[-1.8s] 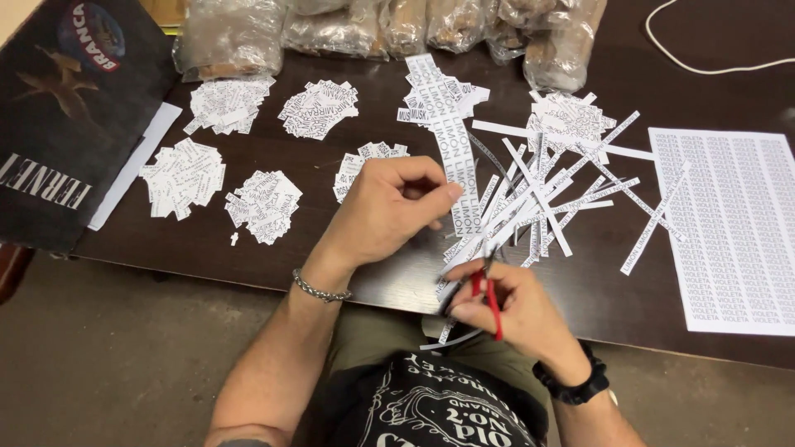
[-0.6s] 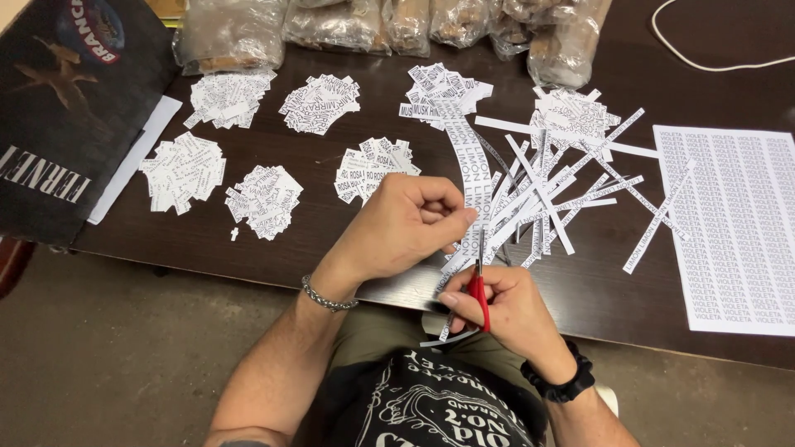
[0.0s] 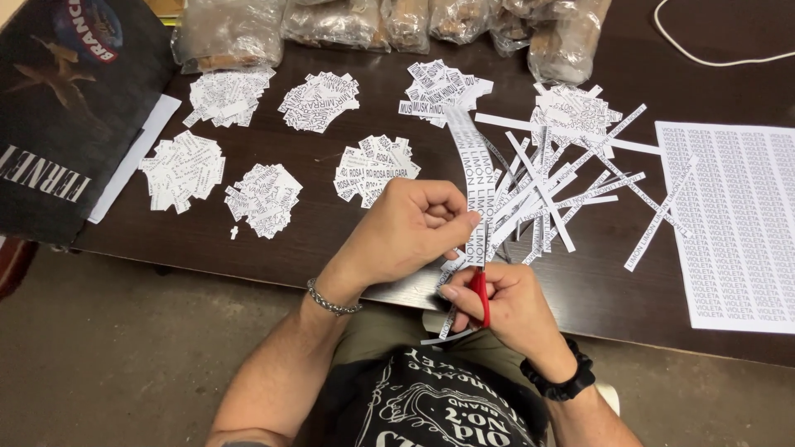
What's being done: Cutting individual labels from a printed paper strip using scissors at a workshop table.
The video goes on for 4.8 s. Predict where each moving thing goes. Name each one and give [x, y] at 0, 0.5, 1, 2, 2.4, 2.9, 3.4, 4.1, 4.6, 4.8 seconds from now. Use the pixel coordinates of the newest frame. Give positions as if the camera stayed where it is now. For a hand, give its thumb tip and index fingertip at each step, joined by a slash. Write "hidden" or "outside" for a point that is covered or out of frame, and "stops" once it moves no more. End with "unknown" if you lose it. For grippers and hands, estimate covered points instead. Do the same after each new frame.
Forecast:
red-handled scissors: [481, 276] [485, 275] [484, 274] [487, 282] [487, 285] [493, 288] [494, 288] [494, 289] [494, 277] [493, 267]
paper strip printed LIMON: [479, 192] [479, 207] [476, 210] [483, 206] [489, 210] [490, 226] [491, 240] [488, 256] [484, 269] [480, 277]
left hand: [471, 225]/[468, 233] [473, 232]/[471, 244] [468, 237]/[463, 250] [471, 227]/[476, 239] [474, 242]/[470, 247] [479, 228]/[476, 243] [482, 241]/[481, 253] [484, 228]/[479, 242] [488, 235]/[478, 240] [488, 213]/[480, 225]
right hand: [443, 291]/[445, 296] [447, 289]/[449, 294] [443, 289]/[446, 296] [444, 284]/[449, 295] [448, 282]/[453, 295] [445, 279]/[453, 295] [451, 273]/[457, 287] stops

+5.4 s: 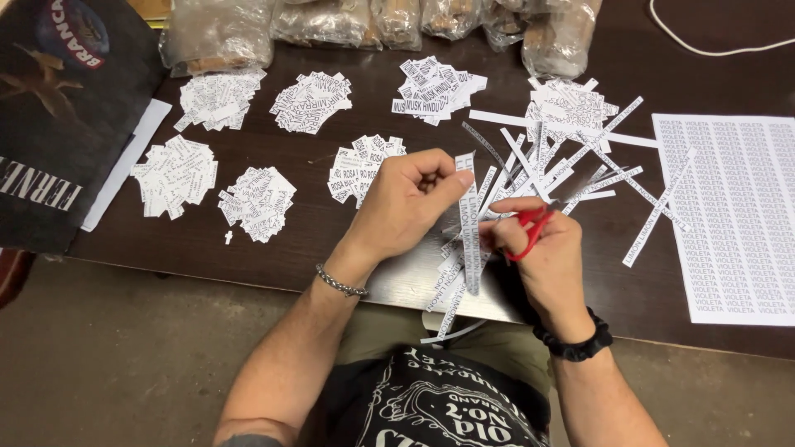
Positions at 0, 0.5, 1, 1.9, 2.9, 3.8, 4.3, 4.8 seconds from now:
red-handled scissors: [544, 216] [565, 212] [480, 279] [481, 276] [483, 273] [487, 266] [479, 267] [481, 277]
paper strip printed LIMON: [470, 221] [495, 198] [473, 182] [477, 187] [481, 191] [484, 203] stops
left hand: [467, 176]/[458, 198] [478, 255]/[481, 258] [474, 206]/[466, 225] [472, 215]/[474, 223] [467, 213]/[461, 246] [470, 230]/[456, 255] [468, 204]/[460, 226] [473, 209]/[463, 233]
right hand: [487, 218]/[489, 208] [506, 206]/[517, 198] [442, 306]/[439, 287] [445, 292]/[444, 291] [447, 291]/[446, 288] [445, 288]/[448, 284] [441, 284]/[445, 288] [442, 274]/[445, 281]

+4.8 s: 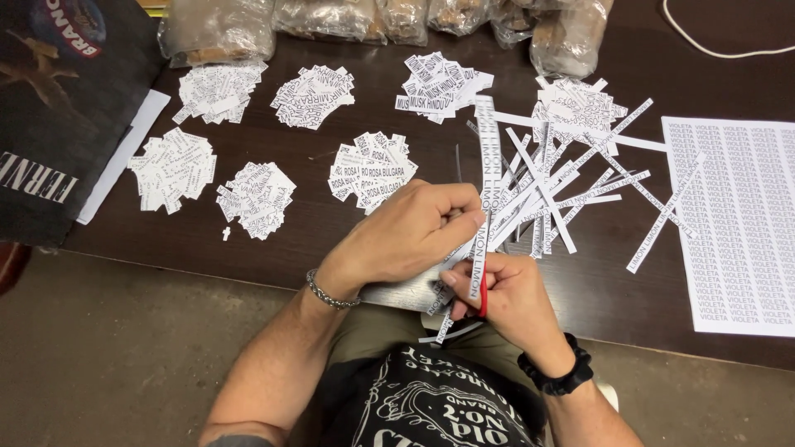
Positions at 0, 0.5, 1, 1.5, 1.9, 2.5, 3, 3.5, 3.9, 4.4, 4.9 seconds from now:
red-handled scissors: [483, 281] [489, 270] [486, 277] [487, 278] [491, 268] [482, 270] [489, 267] [484, 271] [483, 267] [644, 146] [731, 303]
paper strip printed LIMON: [488, 201] [495, 210] [492, 215] [491, 229] [488, 248] [484, 258] [482, 264] [477, 270] [477, 267] [474, 203] hidden
pile of long printed paper strips: [549, 191] [549, 191] [549, 191] [549, 191] [549, 191] [549, 191] [549, 191] [549, 191] [549, 191] [549, 191] [524, 212]
left hand: [478, 213]/[466, 237] [478, 226]/[471, 254] [482, 206]/[473, 228] [481, 211]/[471, 238] [483, 229]/[468, 254] [484, 205]/[469, 232] [483, 216]/[469, 241] [482, 203]/[472, 226] [483, 205]/[473, 228] [491, 140]/[453, 169] [457, 311]/[433, 228]
right hand: [443, 277]/[446, 284] [448, 275]/[453, 282] [446, 275]/[449, 283] [448, 271]/[451, 279] [449, 270]/[453, 282] [445, 271]/[447, 277] [448, 265]/[453, 277] [446, 267]/[449, 276] [442, 264]/[448, 278] [590, 126]/[611, 113] [691, 314]/[698, 251]

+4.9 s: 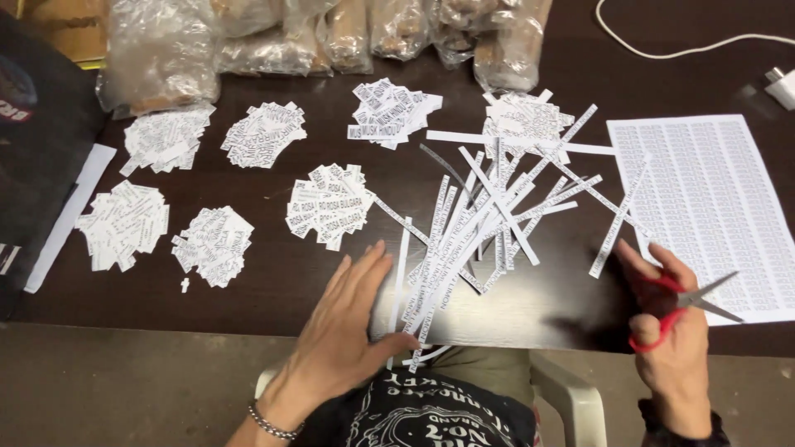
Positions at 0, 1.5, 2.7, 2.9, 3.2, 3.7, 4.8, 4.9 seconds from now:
red-handled scissors: [681, 302] [613, 240] [552, 426] [485, 394] [447, 350] [442, 347] [691, 183] [703, 197]
pile of long printed paper strips: [478, 230] [612, 208] [627, 207] stops
long blank paper strip: [522, 143] [554, 139] [495, 172] [455, 243] [369, 306] [405, 302] [409, 278] [431, 287]
curled paper strip: [422, 358] [422, 358] [422, 358] [422, 358] [419, 356] [424, 348] [677, 166] hidden
left hand: [422, 338]/[391, 255] [468, 137]/[473, 137] [418, 181]/[411, 182] [348, 291]/[337, 292] [349, 350]/[333, 345] [381, 337]/[367, 332] [372, 321]/[376, 315] [376, 305]/[378, 304]
right hand: [644, 318]/[648, 251] [560, 266]/[566, 213] [498, 420]/[494, 397] [469, 381]/[464, 377] [446, 356]/[436, 342] [434, 346]/[436, 336] [655, 186]/[679, 160] [636, 207]/[655, 177]

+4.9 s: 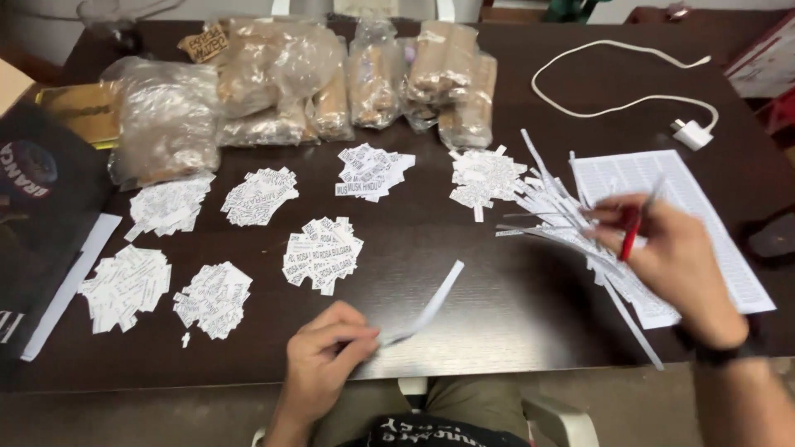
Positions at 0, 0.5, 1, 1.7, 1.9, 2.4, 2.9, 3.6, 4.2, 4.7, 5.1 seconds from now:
red-handled scissors: [636, 223] [539, 298] [572, 332] [503, 316] [477, 325] [460, 348] [484, 366] [614, 319] [619, 333] [620, 336] [626, 330]
long blank paper strip: [425, 315] [461, 290] [430, 304] [431, 309] [421, 315] [441, 306] [364, 260] [552, 91] [581, 34] [572, 83] [572, 83]
left hand: [377, 340]/[379, 338] [441, 275]/[444, 273] [347, 304]/[342, 310] [440, 330]/[435, 331] [425, 299]/[424, 302] [421, 286]/[457, 295] [406, 255]/[404, 240] [618, 89]/[598, 104] [632, 30]/[600, 59] [629, 20]/[614, 25] [536, 178]/[531, 177]
right hand: [586, 236]/[597, 210] [492, 303]/[501, 288] [537, 287]/[534, 281] [445, 317]/[455, 312] [428, 323]/[432, 317] [432, 325]/[431, 315] [449, 352]/[452, 340] [572, 308]/[575, 308] [570, 319]/[573, 315] [574, 324]/[575, 316] [577, 323]/[578, 310]

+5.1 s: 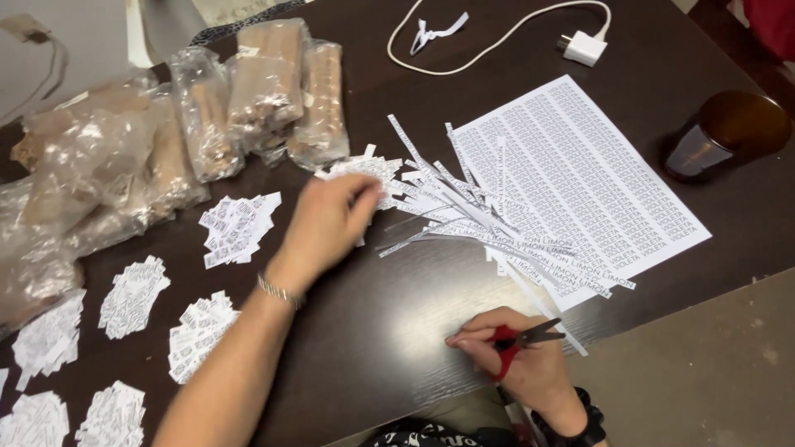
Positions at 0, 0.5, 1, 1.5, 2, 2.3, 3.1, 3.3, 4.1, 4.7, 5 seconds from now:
red-handled scissors: [517, 341] [494, 334] [445, 295] [469, 320] [320, 415] [308, 446] [303, 446] [330, 409] [360, 348] [495, 329] [498, 338]
thin blank paper strip: hidden [403, 255] [369, 315] [245, 429] outside outside [239, 444] [264, 428] [294, 357] outside outside
left hand: [381, 190]/[382, 187] [353, 255]/[365, 254] [290, 351]/[306, 351] outside/[206, 444] outside outside outside [216, 441]/[244, 432] [226, 281]/[222, 332] outside outside
right hand: [461, 349]/[462, 331] [437, 344]/[437, 331] [390, 300]/[399, 288] [401, 326]/[397, 316] [272, 443]/[284, 435] [270, 434]/[272, 429] outside/[268, 438] [284, 428]/[289, 416] [302, 377]/[299, 352] [443, 333]/[445, 319] [442, 338]/[444, 328]

